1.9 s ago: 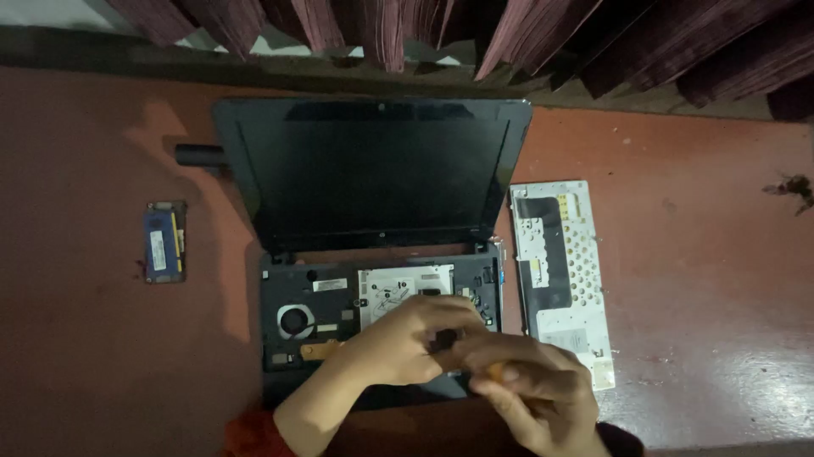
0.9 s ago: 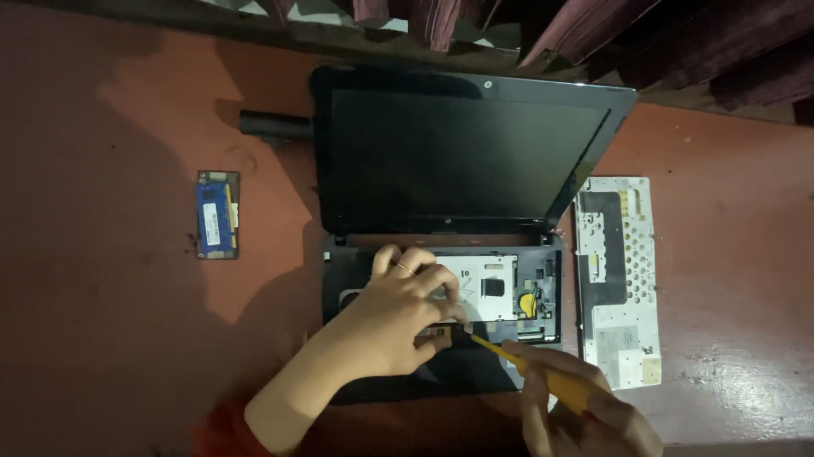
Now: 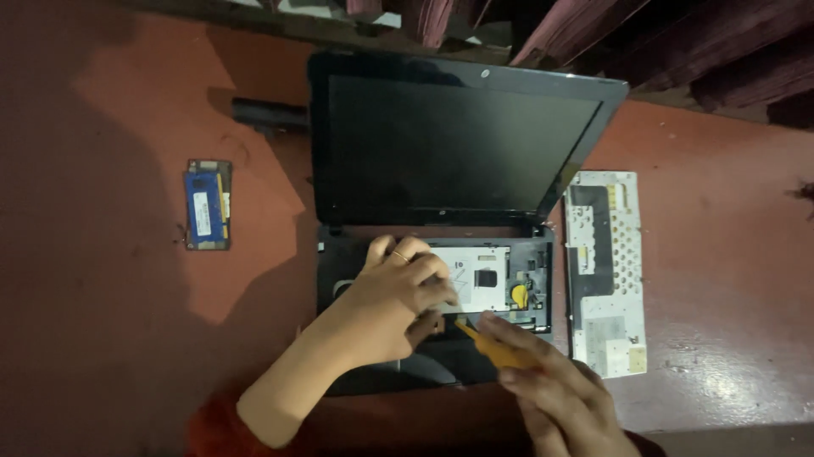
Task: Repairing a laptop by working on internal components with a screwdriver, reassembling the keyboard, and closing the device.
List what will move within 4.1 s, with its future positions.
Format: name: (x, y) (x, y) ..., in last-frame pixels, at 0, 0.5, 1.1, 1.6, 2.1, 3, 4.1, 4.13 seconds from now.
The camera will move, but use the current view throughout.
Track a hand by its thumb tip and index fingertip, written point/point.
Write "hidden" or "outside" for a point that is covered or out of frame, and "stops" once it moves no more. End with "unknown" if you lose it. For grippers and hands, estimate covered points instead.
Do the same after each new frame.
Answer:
yellow screwdriver with red cap: (499, 352) (507, 372) (506, 359) (516, 357) (510, 355) (513, 362) (508, 350) (507, 349)
left hand: (434, 315)/(452, 303) (488, 395)/(504, 332) (482, 338)/(521, 324) (506, 361)/(510, 346) (502, 377)/(528, 323) (484, 361)/(523, 316) (462, 354)/(498, 311) (447, 335)/(479, 294)
right hand: (521, 391)/(496, 379) (479, 389)/(528, 365) (534, 407)/(524, 354) (490, 399)/(544, 351) (516, 401)/(508, 353) (501, 395)/(536, 350) (508, 371)/(517, 337) (511, 368)/(520, 333)

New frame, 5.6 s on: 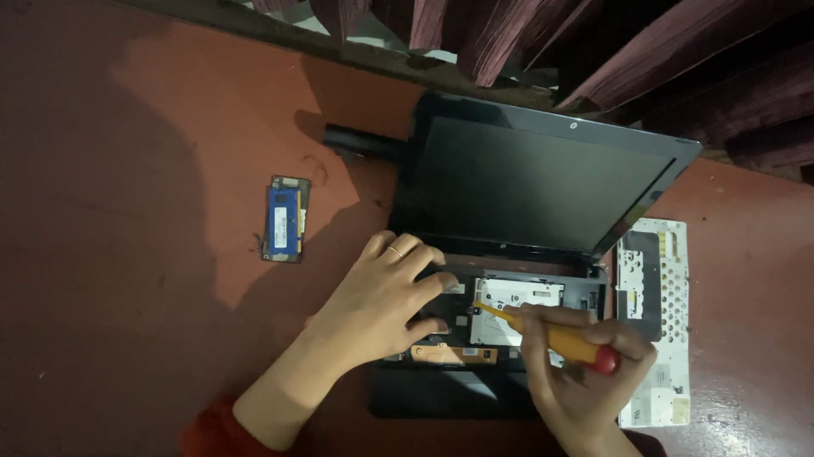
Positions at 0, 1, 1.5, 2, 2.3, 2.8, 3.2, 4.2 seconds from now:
yellow screwdriver with red cap: (557, 339) (530, 349) (540, 326) (533, 316) (529, 313) (535, 319) (518, 308) (514, 313)
left hand: (444, 325)/(451, 280) (509, 355)/(523, 310) (530, 316)/(522, 311) (507, 329)/(547, 286) (512, 317)/(512, 301) (520, 343)/(523, 294) (505, 308)/(518, 301) (498, 306)/(527, 298)
right hand: (526, 325)/(585, 335) (527, 371)/(524, 332) (518, 316)/(559, 318) (548, 345)/(557, 299) (507, 342)/(572, 296) (502, 313)/(573, 323) (522, 355)/(546, 265) (546, 366)/(517, 321)

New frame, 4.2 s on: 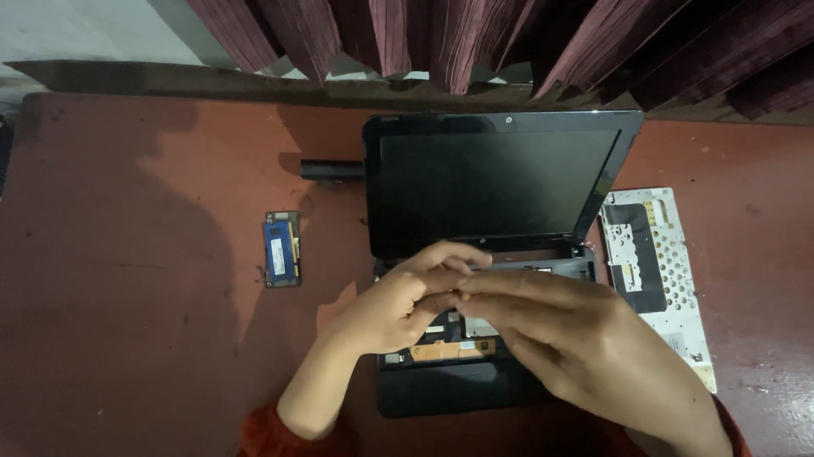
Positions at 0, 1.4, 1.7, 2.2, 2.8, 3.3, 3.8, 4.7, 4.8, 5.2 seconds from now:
yellow screwdriver with red cap: (468, 297) (488, 300) (475, 297) (488, 301) (461, 299) (473, 300) (465, 305) (475, 326) (511, 321) (440, 324)
left hand: (462, 294)/(489, 283) (476, 307)/(491, 290) (466, 297)/(482, 300) (479, 322)/(490, 289) (457, 292)/(473, 301) (440, 293)/(463, 273) (471, 315)/(476, 295) (429, 309)/(443, 278) (388, 290)/(395, 270) (375, 296)/(362, 262)
right hand: (494, 340)/(454, 301) (448, 316)/(485, 270) (509, 339)/(465, 297) (462, 309)/(521, 307) (464, 315)/(459, 287) (463, 308)/(483, 289) (467, 329)/(452, 278) (462, 331)/(484, 308) (480, 312)/(488, 299) (417, 321)/(455, 313)

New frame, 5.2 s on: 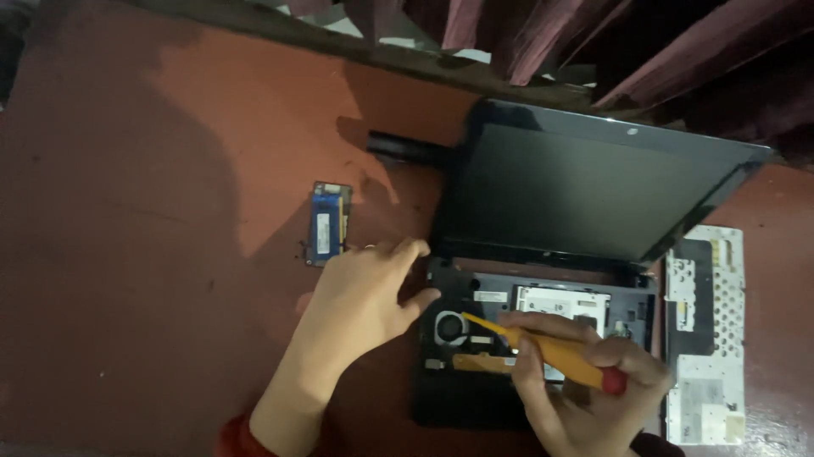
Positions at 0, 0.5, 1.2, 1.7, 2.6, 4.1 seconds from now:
yellow screwdriver with red cap: (555, 354) (536, 342) (487, 354) (510, 341) (504, 351) (514, 342)
left hand: (432, 293)/(421, 254) (434, 291)/(421, 254) (441, 278)/(435, 239) (477, 354)/(517, 278) (491, 337)/(485, 331) (501, 359)/(510, 322)
right hand: (518, 343)/(584, 348) (507, 330)/(558, 336) (492, 391)/(469, 346) (469, 334)/(539, 330) (460, 349)/(541, 371) (486, 339)/(555, 349)

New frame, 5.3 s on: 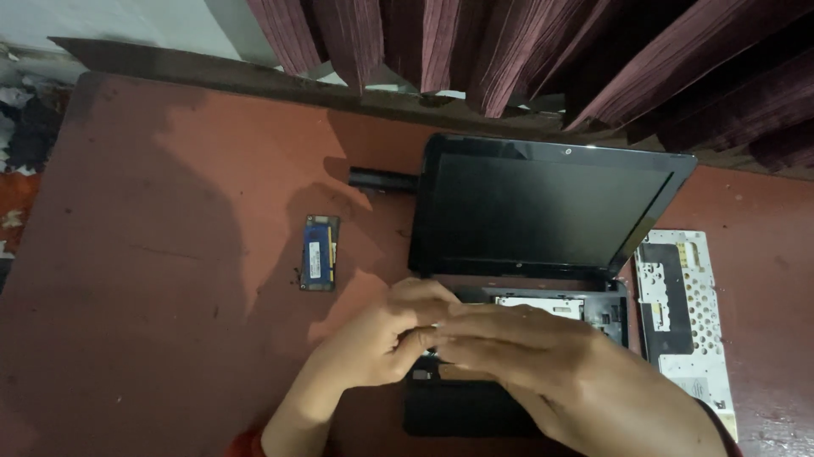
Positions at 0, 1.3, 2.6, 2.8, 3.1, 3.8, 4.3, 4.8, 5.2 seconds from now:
yellow screwdriver with red cap: (443, 333) (453, 327) hidden hidden (507, 325) (706, 342) outside outside (801, 332)
left hand: (442, 329)/(465, 326) (457, 334)/(459, 321) (416, 321)/(440, 272) (425, 309)/(444, 270) (418, 293)/(442, 279) (430, 291)/(413, 275) (411, 282)/(403, 285) (402, 294)/(379, 299) (608, 367)/(587, 292)
right hand: (495, 391)/(430, 339) (467, 344)/(450, 322) (453, 371)/(414, 341) (434, 357)/(409, 348) (501, 341)/(493, 326) (732, 284)/(726, 272) outside outside (755, 332)/outside

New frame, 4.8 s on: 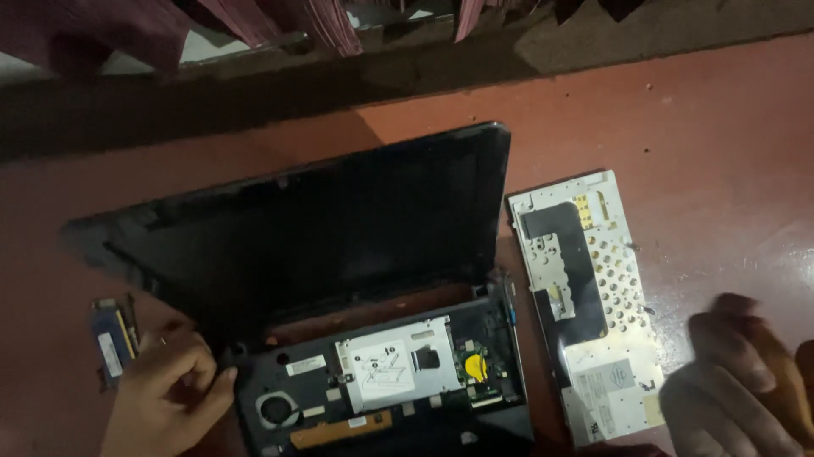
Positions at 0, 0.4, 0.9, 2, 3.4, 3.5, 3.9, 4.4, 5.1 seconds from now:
yellow screwdriver with red cap: (776, 362) (676, 380) (562, 410) (505, 411) outside outside outside outside outside
left hand: (230, 365)/(185, 393) (455, 428)/(428, 327) (482, 439)/(444, 303) (481, 440)/(434, 319) (299, 391)/(286, 334) (300, 391)/(287, 334) (300, 389)/(290, 335) (300, 392)/(298, 333) outside
right hand: (778, 320)/(757, 314) (622, 374)/(776, 382) (517, 400)/(597, 420) (489, 419)/(519, 399) outside outside outside outside outside

